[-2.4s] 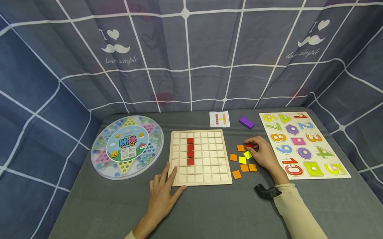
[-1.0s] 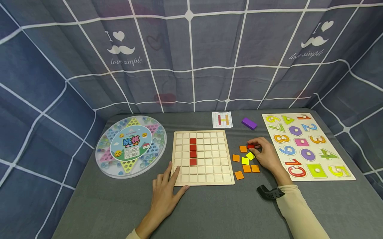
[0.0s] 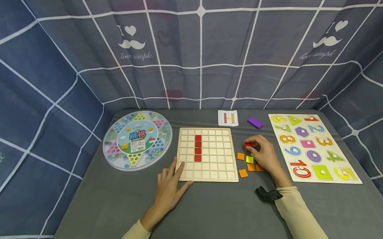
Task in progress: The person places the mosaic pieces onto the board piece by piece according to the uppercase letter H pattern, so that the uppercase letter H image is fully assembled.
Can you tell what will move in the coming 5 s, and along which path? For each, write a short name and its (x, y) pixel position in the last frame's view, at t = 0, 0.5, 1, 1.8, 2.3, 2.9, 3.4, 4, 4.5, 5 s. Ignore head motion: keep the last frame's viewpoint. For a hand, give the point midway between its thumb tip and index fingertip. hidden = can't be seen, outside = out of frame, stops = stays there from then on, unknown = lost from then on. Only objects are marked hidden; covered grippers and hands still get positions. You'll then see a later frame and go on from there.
red square tile: (247, 145) (206, 157) (198, 164) stops
right hand: (246, 145) (201, 160) (193, 167) (193, 168) (193, 168) (193, 168) (193, 168) (195, 167) (224, 159) (245, 158)

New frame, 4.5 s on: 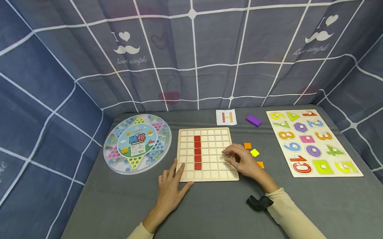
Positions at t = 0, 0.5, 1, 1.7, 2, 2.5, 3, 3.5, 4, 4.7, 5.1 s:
yellow square tile: (249, 156) (249, 155) (249, 155) (249, 154) (249, 154) (249, 154) (249, 154) (249, 154) (249, 154) (249, 153) (231, 150)
right hand: (223, 158) (244, 156) (245, 157) (248, 157) (248, 156) (249, 156) (249, 156) (249, 156) (248, 156) (248, 155) (228, 152)

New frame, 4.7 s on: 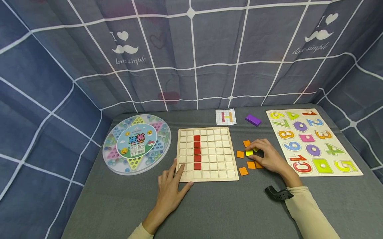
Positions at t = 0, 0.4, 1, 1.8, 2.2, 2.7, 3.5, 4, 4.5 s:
yellow square tile: (249, 153) (230, 149) (207, 150) stops
right hand: (248, 155) (228, 152) (203, 152) (202, 153) (202, 153) (205, 153) (251, 148) stops

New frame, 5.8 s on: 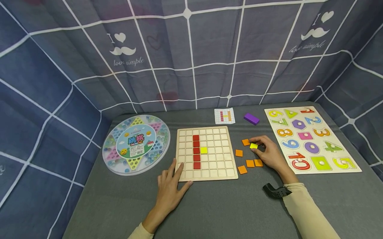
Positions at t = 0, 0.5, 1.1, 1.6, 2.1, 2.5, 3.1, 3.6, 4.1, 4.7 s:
yellow square tile: (254, 145) (233, 143) (212, 149) stops
right hand: (251, 146) (229, 145) (208, 151) (207, 153) (206, 152) (208, 152) (238, 149) (238, 154) stops

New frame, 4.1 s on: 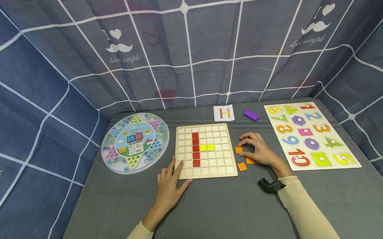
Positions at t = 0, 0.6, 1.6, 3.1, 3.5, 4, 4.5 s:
orange square tile: (239, 149) (239, 149) (239, 148) (218, 135) stops
right hand: (239, 152) (239, 151) (239, 152) (217, 137) stops

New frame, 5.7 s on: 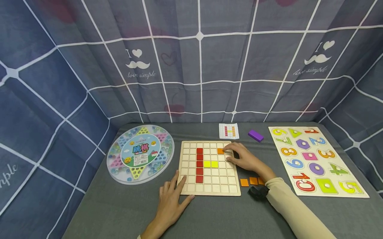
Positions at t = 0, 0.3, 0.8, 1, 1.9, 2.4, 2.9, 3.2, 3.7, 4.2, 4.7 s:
orange square tile: (244, 183) (244, 183) (244, 183) (244, 182) (244, 179) (244, 179) (243, 178) (243, 177) (237, 170) (225, 158) (222, 156)
right hand: (225, 156) (232, 165) (240, 178) (240, 178) (243, 183) (243, 183) (243, 182) (242, 180) (236, 172) (223, 161) (221, 158)

